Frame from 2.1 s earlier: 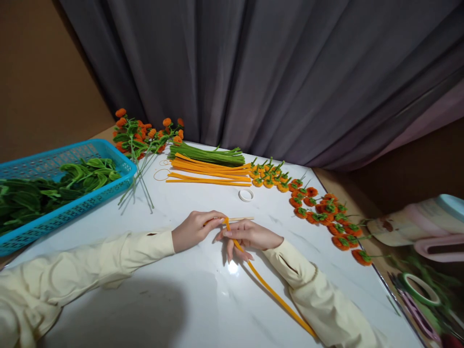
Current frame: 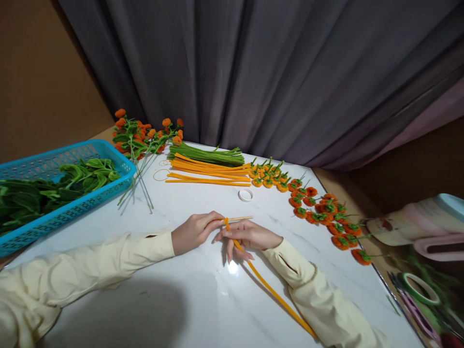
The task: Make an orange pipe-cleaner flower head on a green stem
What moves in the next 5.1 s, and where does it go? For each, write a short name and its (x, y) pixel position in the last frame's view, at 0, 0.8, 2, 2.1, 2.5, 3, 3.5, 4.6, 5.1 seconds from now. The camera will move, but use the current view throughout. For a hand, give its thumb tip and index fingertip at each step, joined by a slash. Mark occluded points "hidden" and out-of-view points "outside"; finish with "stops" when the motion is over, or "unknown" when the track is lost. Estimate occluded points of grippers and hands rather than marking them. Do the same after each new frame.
orange pipe cleaner: (256, 275) (256, 274) (257, 275) (257, 274) (257, 273) (258, 273) (258, 272) (229, 230) (228, 234)
thin wooden sticks: (232, 219) (232, 220) (232, 221) (231, 223) (232, 220) (232, 220) (232, 219) (226, 229) (235, 237)
left hand: (220, 222)/(225, 223) (220, 222)/(226, 224) (219, 226)/(225, 224) (219, 227)/(224, 225) (220, 227)/(230, 219) (219, 226)/(228, 221) (220, 216)/(224, 219) (222, 229)/(229, 230) (223, 229)/(225, 236)
right hand: (226, 231)/(215, 242) (226, 232)/(214, 243) (227, 232)/(216, 244) (227, 232)/(217, 244) (228, 233)/(215, 243) (228, 232)/(215, 242) (228, 230)/(216, 244) (243, 232)/(242, 237) (232, 229)/(243, 239)

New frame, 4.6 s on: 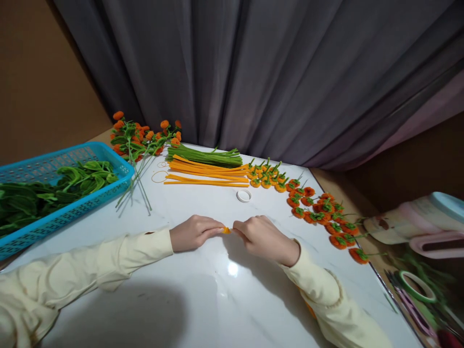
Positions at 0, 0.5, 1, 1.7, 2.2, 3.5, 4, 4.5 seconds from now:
orange pipe cleaner: (228, 231) (227, 235) (260, 250) (252, 260) (265, 258) (256, 250) (253, 254) (227, 238)
thin wooden sticks: (225, 230) (233, 238) (233, 228) (229, 214) (225, 227) (230, 216) (227, 220) (231, 240)
left hand: (221, 230)/(227, 231) (221, 230)/(224, 237) (221, 223)/(224, 228) (215, 216)/(225, 214) (219, 224)/(226, 226) (216, 217)/(224, 212) (217, 219)/(225, 219) (221, 232)/(227, 236)
right hand: (241, 233)/(241, 238) (230, 230)/(241, 239) (229, 223)/(233, 238) (227, 219)/(223, 234) (225, 237)/(231, 254) (228, 219)/(228, 236) (224, 233)/(232, 248) (236, 236)/(248, 244)

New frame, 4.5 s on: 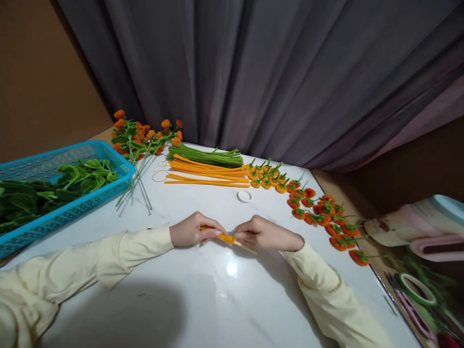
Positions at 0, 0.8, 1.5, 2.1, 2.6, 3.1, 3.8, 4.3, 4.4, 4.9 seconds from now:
orange pipe cleaner: (228, 239) (242, 241) (250, 245) (255, 242) (233, 236) (232, 218) (228, 221) (227, 242) (227, 244) (229, 219)
thin wooden sticks: (231, 241) (228, 216) (225, 222) (226, 242) (231, 235) (230, 218) (225, 219) (225, 241) (227, 244) (230, 219)
left hand: (221, 233)/(227, 237) (217, 216)/(224, 213) (217, 219)/(217, 222) (220, 234)/(216, 241) (220, 223)/(216, 231) (219, 215)/(217, 218) (218, 215)/(216, 221) (219, 232)/(217, 237) (220, 233)/(216, 238) (220, 213)/(216, 219)
right hand: (236, 236)/(248, 245) (226, 222)/(226, 240) (230, 235)/(233, 251) (236, 242)/(249, 255) (237, 234)/(246, 247) (234, 221)/(235, 239) (229, 228)/(235, 248) (235, 234)/(249, 250) (236, 234)/(249, 249) (234, 220)/(238, 238)

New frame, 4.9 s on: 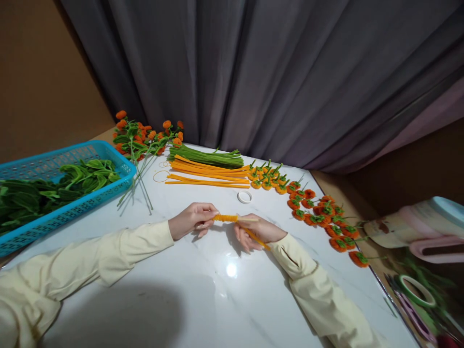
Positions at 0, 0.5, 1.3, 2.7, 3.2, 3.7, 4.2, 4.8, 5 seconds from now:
orange pipe cleaner: (229, 218) (229, 209) (229, 243) (226, 219) (227, 238) (229, 235) (228, 211) (225, 218) (225, 224)
thin wooden sticks: (230, 218) (225, 209) (226, 242) (223, 219) (224, 237) (229, 235) (227, 211) (222, 218) (222, 223)
left hand: (220, 213)/(216, 219) (218, 209)/(215, 213) (220, 234)/(217, 238) (216, 214)/(215, 219) (218, 229)/(217, 233) (220, 222)/(214, 230) (218, 210)/(215, 215) (215, 212)/(215, 217) (216, 217)/(215, 223)
right hand: (234, 220)/(238, 238) (233, 217)/(236, 235) (238, 244)/(251, 255) (232, 226)/(235, 242) (235, 238)/(248, 251) (240, 235)/(248, 246) (237, 215)/(236, 228) (233, 227)/(233, 239) (235, 233)/(241, 245)

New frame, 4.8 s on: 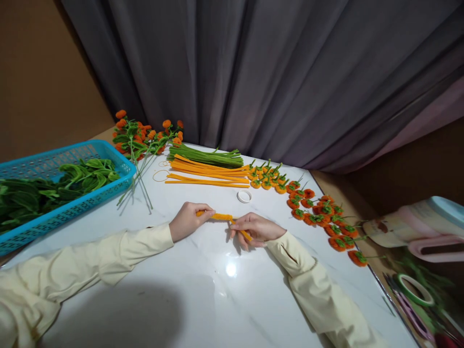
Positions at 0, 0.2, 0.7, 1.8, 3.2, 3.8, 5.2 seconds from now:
orange pipe cleaner: (225, 217) (225, 223) (227, 245) (227, 207) (226, 240) (227, 214) (221, 210)
thin wooden sticks: (222, 217) (222, 222) (227, 244) (225, 207) (227, 240) (228, 214) (221, 210)
left hand: (215, 212)/(215, 217) (216, 217)/(215, 223) (218, 232)/(214, 239) (217, 209)/(215, 212) (218, 226)/(212, 232) (217, 206)/(213, 213) (216, 205)/(212, 211)
right hand: (233, 226)/(233, 239) (235, 233)/(241, 245) (242, 247)/(251, 256) (237, 212)/(236, 227) (242, 243)/(252, 253) (241, 217)/(243, 228) (233, 218)/(237, 223)

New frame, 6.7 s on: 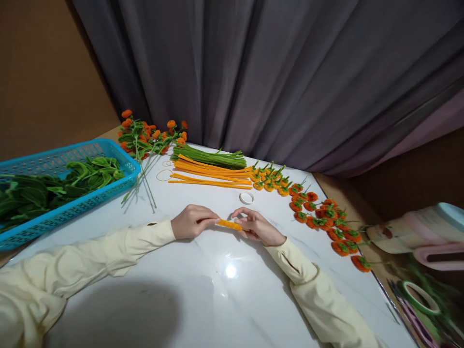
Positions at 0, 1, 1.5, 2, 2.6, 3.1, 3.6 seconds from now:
orange pipe cleaner: (229, 224) (232, 228) (229, 217) (230, 220) (227, 208) (228, 211) (234, 214)
thin wooden sticks: (228, 224) (230, 228) (229, 217) (228, 220) (225, 207) stops
left hand: (217, 220)/(221, 222) (212, 225)/(224, 225) (220, 214)/(221, 209) (216, 218)/(224, 216) (216, 195)/(219, 194) (218, 197)/(221, 208) (230, 212)/(237, 211)
right hand: (235, 219)/(233, 218) (234, 218)/(234, 217) (238, 212)/(242, 210) (237, 212)/(240, 211) (238, 208)/(244, 209) stops

